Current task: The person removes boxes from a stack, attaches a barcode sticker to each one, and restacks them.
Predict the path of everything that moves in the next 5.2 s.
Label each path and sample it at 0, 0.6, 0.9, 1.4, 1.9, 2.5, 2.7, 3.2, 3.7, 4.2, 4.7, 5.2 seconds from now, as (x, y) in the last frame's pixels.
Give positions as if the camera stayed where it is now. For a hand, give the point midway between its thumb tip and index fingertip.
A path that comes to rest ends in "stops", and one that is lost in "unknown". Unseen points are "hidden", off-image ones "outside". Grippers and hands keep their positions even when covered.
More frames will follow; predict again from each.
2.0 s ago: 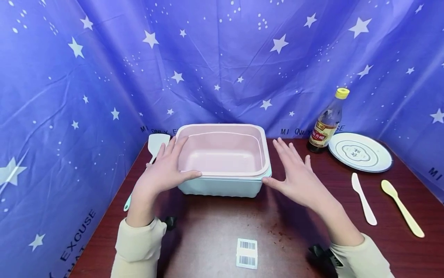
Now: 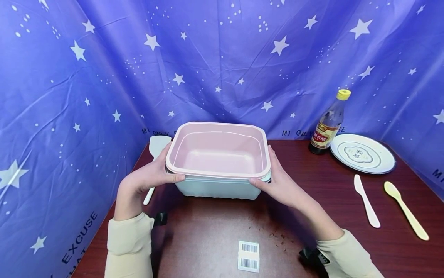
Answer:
pink plastic box: (219, 151) (215, 149) (217, 142) (220, 133) (234, 126) (258, 128) (269, 129) (302, 133) (334, 134) (350, 145) (326, 145) (325, 151)
light blue plastic box: (219, 187) (219, 187) (219, 187) (219, 187) (219, 187) (219, 187) (219, 187) (219, 187) (219, 187) (219, 187) (207, 159) (204, 158)
left hand: (186, 157) (181, 154) (180, 147) (179, 140) (186, 138) (208, 137) (217, 137) (248, 138) (279, 138) (291, 146) (275, 146) (278, 150)
right hand: (263, 161) (259, 159) (264, 155) (274, 152) (290, 147) (318, 147) (327, 148) (360, 150) (398, 150) (420, 153) (390, 153) (386, 157)

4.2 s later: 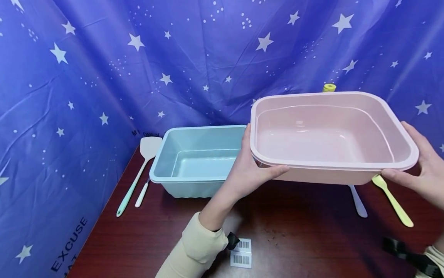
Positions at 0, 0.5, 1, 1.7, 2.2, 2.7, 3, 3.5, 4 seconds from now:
pink plastic box: (330, 138) (309, 140) (307, 145) (307, 156) (303, 162) stops
light blue plastic box: (201, 161) (192, 158) stops
left hand: (275, 142) (260, 142) (264, 147) (273, 157) (271, 161) (269, 164) (275, 164) (279, 164) (274, 172)
right hand: (400, 144) (373, 145) (369, 149) (361, 156) (353, 160) (350, 164) (350, 164) (371, 147) (342, 153)

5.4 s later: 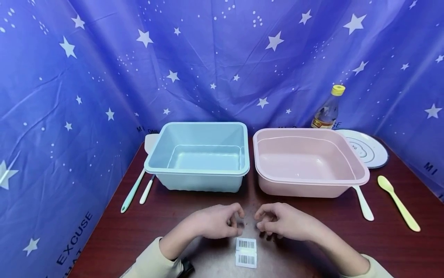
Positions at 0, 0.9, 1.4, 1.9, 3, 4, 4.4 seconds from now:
white barcode sticker: (246, 244) (247, 242) (251, 228) (252, 196) (252, 207) (263, 202) (263, 203)
white barcode sticker: (246, 259) (246, 257) (259, 238) (255, 210) (254, 218) (253, 217) (252, 221)
pale blue sticker backing sheet: (246, 253) (247, 250) (255, 233) (254, 203) (254, 213) (256, 208) (254, 212)
left hand: (246, 228) (243, 234) (245, 223) (250, 203) (256, 207) (252, 206) (250, 212)
right hand: (260, 226) (256, 235) (259, 227) (261, 202) (254, 206) (267, 202) (270, 199)

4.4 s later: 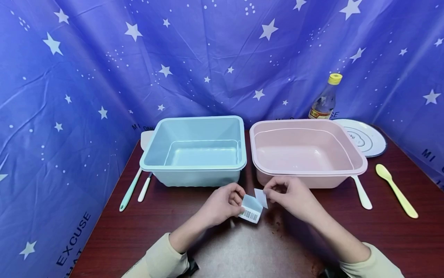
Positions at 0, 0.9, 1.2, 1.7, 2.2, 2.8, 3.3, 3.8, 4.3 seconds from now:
white barcode sticker: (261, 198) (256, 212) (260, 217) (256, 194) (253, 190) (271, 196) (288, 194) (298, 188) (299, 185)
pale blue sticker backing sheet: (251, 208) (253, 220) stops
left hand: (248, 206) (254, 204) (258, 208) (250, 194) (247, 191) (264, 199) (282, 201) (295, 196) (297, 193)
right hand: (268, 193) (263, 203) (261, 208) (265, 194) (265, 192) (284, 197) (301, 197) (310, 192) (311, 191)

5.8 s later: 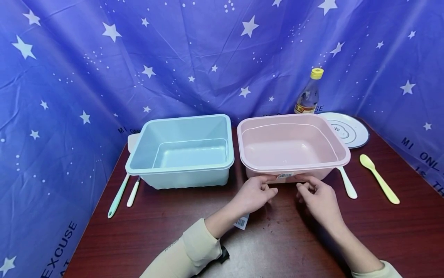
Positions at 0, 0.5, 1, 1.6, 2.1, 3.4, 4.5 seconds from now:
white barcode sticker: (241, 222) (241, 222) (241, 222) (241, 222) (241, 222) (238, 212) (239, 204)
pale blue sticker backing sheet: (242, 220) (242, 220) (242, 220) (242, 220) (242, 220) (237, 204) (238, 196)
left hand: (281, 185) (285, 189) (280, 194) (259, 200) (238, 200) (235, 205) (238, 197)
right hand: (300, 182) (294, 184) (287, 191) (265, 202) (254, 206) (249, 205) (250, 202)

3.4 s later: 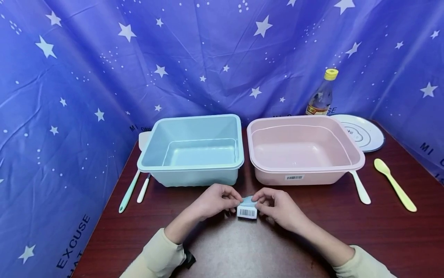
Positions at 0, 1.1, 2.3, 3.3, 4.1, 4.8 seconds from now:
white barcode sticker: (247, 212) (249, 205) (251, 207) (251, 222) (247, 207) (248, 190)
left hand: (244, 205) (247, 197) (251, 201) (238, 200) (243, 197) (244, 190)
right hand: (258, 206) (259, 203) (255, 211) (256, 222) (261, 212) (262, 196)

